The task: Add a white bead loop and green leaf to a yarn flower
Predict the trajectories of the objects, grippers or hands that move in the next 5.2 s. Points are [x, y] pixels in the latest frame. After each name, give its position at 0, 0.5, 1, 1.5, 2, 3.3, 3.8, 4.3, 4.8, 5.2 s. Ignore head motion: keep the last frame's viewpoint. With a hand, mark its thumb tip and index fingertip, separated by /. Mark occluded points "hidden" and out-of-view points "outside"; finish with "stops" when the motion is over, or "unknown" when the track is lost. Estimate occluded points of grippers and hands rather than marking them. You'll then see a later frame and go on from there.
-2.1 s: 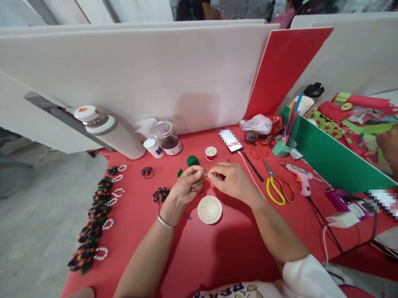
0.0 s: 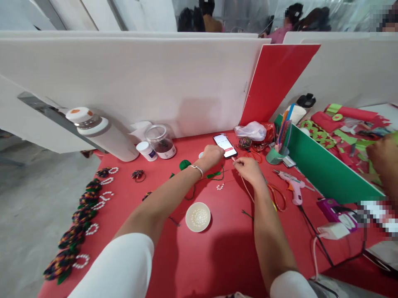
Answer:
red thread with white beads: [220, 186] [223, 183] [223, 183] [197, 179] [195, 177] [222, 183] stops
left hand: [221, 157]/[219, 157] [222, 156]/[220, 157] [207, 158]/[204, 163] [191, 177]/[188, 183] [192, 179]/[194, 177] [190, 181]/[189, 179] stops
right hand: [236, 163]/[234, 167] [238, 162]/[236, 168] [217, 163]/[216, 167] [202, 178]/[200, 181] [198, 181]/[196, 184] [195, 185]/[193, 187] [195, 185]/[193, 187] [195, 186]/[193, 188] [196, 183]/[195, 188] [197, 181]/[195, 185]

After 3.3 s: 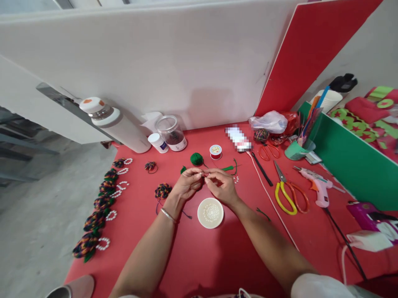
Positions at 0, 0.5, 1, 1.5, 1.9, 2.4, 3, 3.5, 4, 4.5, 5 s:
left hand: [202, 175]/[200, 173] [202, 175]/[201, 171] [204, 176]/[202, 173] [203, 176]/[203, 173] [203, 176]/[202, 173] [203, 176]/[202, 173] [204, 176]/[203, 174] [204, 176]/[200, 177] [204, 172]/[201, 176] [204, 171]/[202, 175] [198, 169]/[201, 164]
right hand: [207, 179]/[205, 181] [207, 179]/[205, 182] [207, 180]/[205, 183] [208, 177]/[206, 182] [208, 175]/[207, 179] [207, 176]/[205, 177] [207, 176]/[204, 175] [207, 177]/[204, 175] [207, 178]/[204, 175] [208, 177]/[205, 169] [210, 171]/[207, 172]

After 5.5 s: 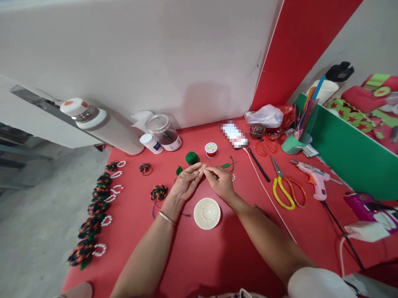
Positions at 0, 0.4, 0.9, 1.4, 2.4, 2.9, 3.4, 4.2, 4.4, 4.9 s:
left hand: [200, 172]/[199, 164] [201, 173]/[200, 166] [198, 170]/[195, 169] [195, 166]/[193, 169] [197, 171]/[197, 169] [197, 172]/[198, 172] [198, 173]/[199, 173] [200, 173]/[200, 175] stops
right hand: [206, 170]/[203, 170] [206, 172]/[202, 171] [205, 174]/[202, 175] [205, 174]/[202, 174] [204, 174]/[201, 175] [203, 176]/[202, 179] [203, 176]/[202, 179] [203, 176]/[202, 179] [204, 175]/[203, 179] [203, 176]/[201, 174]

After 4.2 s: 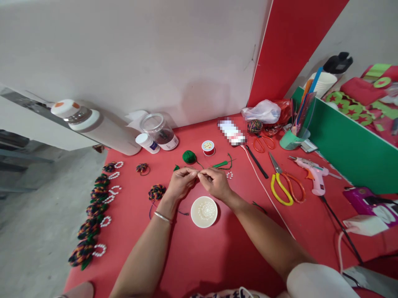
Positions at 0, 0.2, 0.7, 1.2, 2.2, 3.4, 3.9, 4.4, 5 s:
left hand: [197, 172]/[197, 174] [197, 171]/[196, 175] [197, 169]/[196, 174] [199, 170]/[197, 172] [190, 175]/[188, 172] [188, 177]/[187, 173] stops
right hand: [200, 174]/[199, 178] [200, 173]/[200, 177] [199, 174]/[197, 173] [199, 174]/[196, 165] [197, 172]/[197, 175] [195, 177]/[196, 181] stops

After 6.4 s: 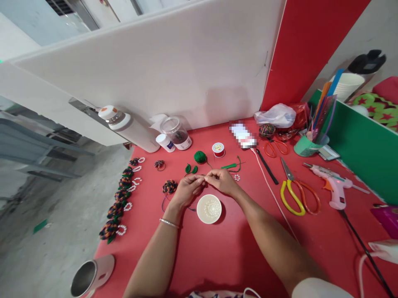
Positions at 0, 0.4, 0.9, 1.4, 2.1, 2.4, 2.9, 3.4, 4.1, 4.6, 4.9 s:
red thread with white beads: [237, 177] [237, 177] [237, 177] [236, 177] [237, 177] [237, 177] [237, 177] [237, 177] [236, 177] [204, 179] [205, 179]
left hand: [203, 179]/[205, 180] [202, 178]/[204, 181] [200, 176]/[202, 180] [200, 174]/[202, 181] [199, 174]/[201, 180] [200, 176]/[202, 175] [201, 177]/[202, 176] [201, 176]/[201, 181] [194, 171]/[195, 179] [198, 177]/[198, 184] [203, 180]/[202, 189]
right hand: [206, 178]/[206, 183] [206, 175]/[208, 182] [205, 176]/[205, 179] [205, 177]/[203, 179] [205, 177]/[203, 180] [206, 177]/[204, 180] [204, 179]/[202, 181] [203, 180]/[203, 181] [208, 182]/[206, 183] [213, 175]/[210, 175] [213, 175]/[210, 176]

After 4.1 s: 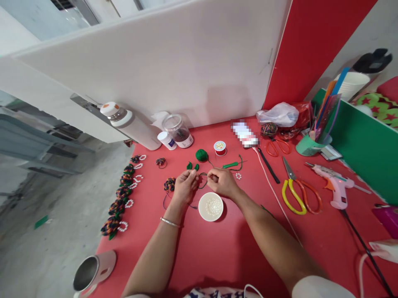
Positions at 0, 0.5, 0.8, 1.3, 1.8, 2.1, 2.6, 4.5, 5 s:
red thread with white beads: [238, 175] [206, 177] [208, 177] [206, 176] [206, 175] [234, 176] [233, 176] [225, 177] [231, 180]
left hand: [196, 169]/[196, 177] [201, 175]/[201, 182] [206, 178]/[204, 187] [200, 169]/[198, 176] [202, 167]/[200, 173] [197, 174]/[196, 166] [191, 170]/[192, 169] [214, 164]/[218, 163] [217, 179]/[220, 179]
right hand: [210, 180]/[208, 181] [214, 173]/[212, 174] [215, 173]/[212, 174] [215, 174]/[211, 173] [205, 173]/[204, 174] [207, 170]/[207, 173] [206, 172]/[206, 175] [237, 155]/[237, 161] [247, 184]/[245, 180]

